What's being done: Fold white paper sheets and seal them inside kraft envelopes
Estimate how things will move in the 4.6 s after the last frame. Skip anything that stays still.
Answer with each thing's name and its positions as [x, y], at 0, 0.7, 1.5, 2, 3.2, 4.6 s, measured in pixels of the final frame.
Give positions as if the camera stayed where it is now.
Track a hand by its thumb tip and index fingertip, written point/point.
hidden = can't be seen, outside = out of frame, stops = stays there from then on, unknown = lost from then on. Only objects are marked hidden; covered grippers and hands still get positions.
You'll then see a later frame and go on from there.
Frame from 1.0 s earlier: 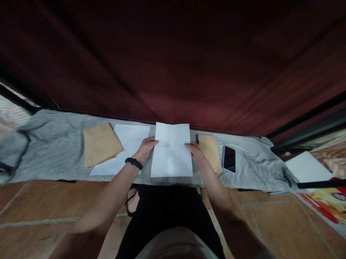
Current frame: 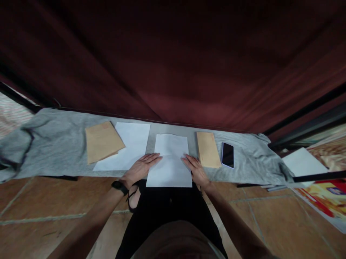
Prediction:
left hand: [150, 166]/[162, 160] [147, 167]/[159, 161] [175, 155]/[180, 149] [174, 150]/[178, 143] [161, 187]/[172, 174] [148, 176]/[160, 172]
right hand: [191, 172]/[182, 161] [193, 175]/[180, 165] [191, 178]/[180, 167] [190, 177]/[179, 167] [190, 177]/[180, 168] [192, 175]/[182, 170]

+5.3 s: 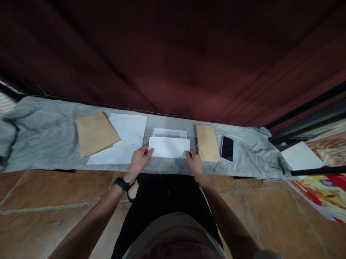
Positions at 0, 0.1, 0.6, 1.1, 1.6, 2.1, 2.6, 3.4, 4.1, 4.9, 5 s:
left hand: [153, 149]/[150, 155] [153, 148]/[151, 152] [154, 142]/[152, 145] [155, 140]/[153, 142] [155, 140]/[153, 141] [155, 142]/[153, 143] [154, 142]/[153, 144] [154, 140]/[152, 141] [155, 138]/[152, 140] stops
right hand: [186, 152]/[185, 155] [186, 150]/[185, 153] [186, 147]/[187, 149] [185, 144]/[188, 146] [185, 144]/[188, 146] [186, 145]/[187, 147] [186, 146]/[188, 147] [186, 143]/[186, 138] [185, 141]/[185, 137] [183, 143]/[186, 137] [183, 143]/[186, 137]

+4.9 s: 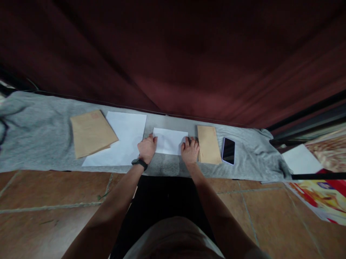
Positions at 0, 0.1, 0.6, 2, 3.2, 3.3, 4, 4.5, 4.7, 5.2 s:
white paper sheet: [170, 142] [170, 142] [171, 142] [170, 142] [171, 142] [170, 142] [170, 142] [169, 148] stops
left hand: [156, 138]/[151, 139] [156, 138]/[152, 139] [156, 138]/[152, 139] [170, 142]/[171, 134] [164, 139]/[160, 131] [166, 142]/[163, 133] [154, 146]/[152, 136] [154, 154]/[153, 142] [153, 155]/[150, 143] [172, 149]/[172, 140]
right hand: [184, 144]/[187, 138] [184, 144]/[187, 138] [174, 145]/[177, 137] [175, 146]/[178, 138] [179, 143]/[184, 136] [179, 143]/[184, 136] [179, 144]/[184, 136] [170, 151]/[172, 142] [168, 153]/[170, 144] [172, 153]/[172, 144]

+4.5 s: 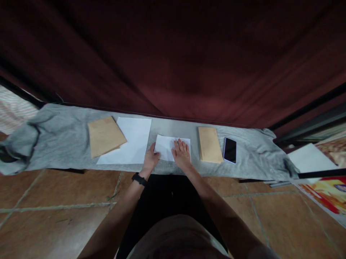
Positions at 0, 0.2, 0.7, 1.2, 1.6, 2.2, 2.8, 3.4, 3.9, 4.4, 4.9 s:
left hand: [159, 154]/[158, 143] [158, 155]/[155, 144] [175, 149]/[175, 141] [172, 148]/[171, 140] [170, 148]/[168, 139] [171, 157]/[172, 148] [170, 160]/[170, 150] [173, 169]/[175, 158] [177, 154]/[179, 147] [171, 148]/[169, 139] [165, 154]/[162, 144]
right hand: [174, 151]/[175, 142] [172, 153]/[173, 145] [175, 152]/[175, 145] [178, 148]/[180, 141] [180, 149]/[184, 141] [181, 149]/[185, 142] [181, 159]/[184, 150] [182, 160]/[185, 151] [177, 163]/[177, 155] [177, 163]/[177, 153] [182, 163]/[186, 153]

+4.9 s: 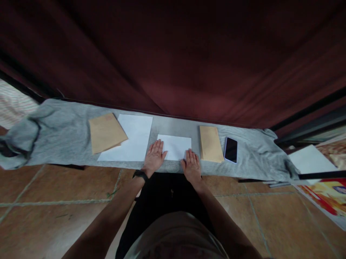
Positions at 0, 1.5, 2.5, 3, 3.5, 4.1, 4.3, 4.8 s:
white paper sheet: [174, 147] [174, 148] [173, 147] [178, 136] [175, 148] stops
left hand: [166, 152]/[162, 142] [166, 153]/[163, 143] [160, 150]/[156, 141] [164, 137]/[162, 136] [162, 152]/[163, 142] [161, 152]/[157, 141] [162, 151]/[160, 141] [181, 154]/[180, 144]
right hand: [183, 161]/[187, 152] [177, 159]/[179, 150] [182, 160]/[187, 151] [187, 142]/[182, 138] [179, 161]/[175, 162] [176, 155]/[177, 147] [176, 155]/[176, 146] [179, 156]/[177, 146]

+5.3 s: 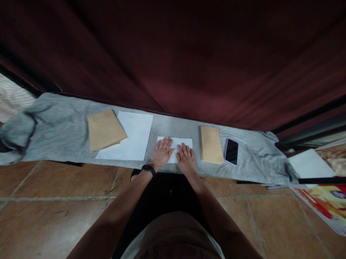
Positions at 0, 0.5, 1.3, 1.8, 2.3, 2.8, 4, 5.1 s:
right hand: [178, 154]/[179, 145] [177, 149]/[177, 142] [175, 149]/[175, 142] [177, 149]/[178, 141] [184, 149]/[188, 141] [176, 149]/[177, 141] [183, 151]/[187, 143] [175, 153]/[176, 144]

